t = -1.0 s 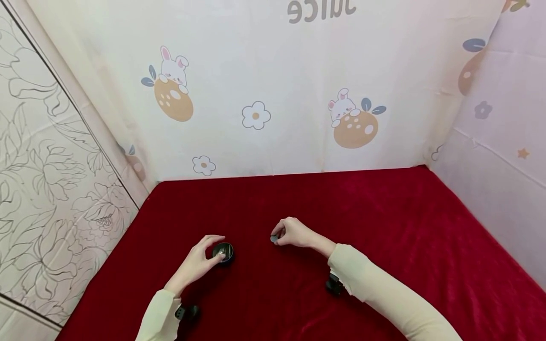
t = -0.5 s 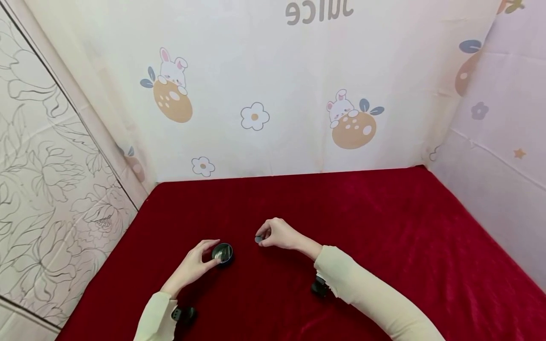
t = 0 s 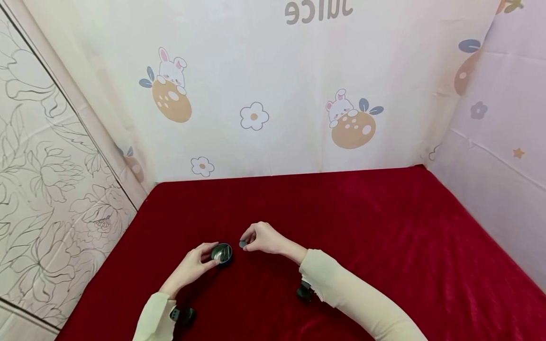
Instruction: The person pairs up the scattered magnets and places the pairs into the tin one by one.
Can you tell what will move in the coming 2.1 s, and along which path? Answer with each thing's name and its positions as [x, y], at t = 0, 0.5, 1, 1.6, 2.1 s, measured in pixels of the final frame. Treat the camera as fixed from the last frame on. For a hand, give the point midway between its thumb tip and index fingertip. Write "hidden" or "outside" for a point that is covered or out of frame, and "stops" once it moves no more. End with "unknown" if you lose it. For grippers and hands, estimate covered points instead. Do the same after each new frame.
pair of small dark round magnets: [243, 243] [231, 248] [224, 251] [220, 252] hidden
right hand: [250, 247] [238, 252] [231, 254] [225, 252] [233, 250]

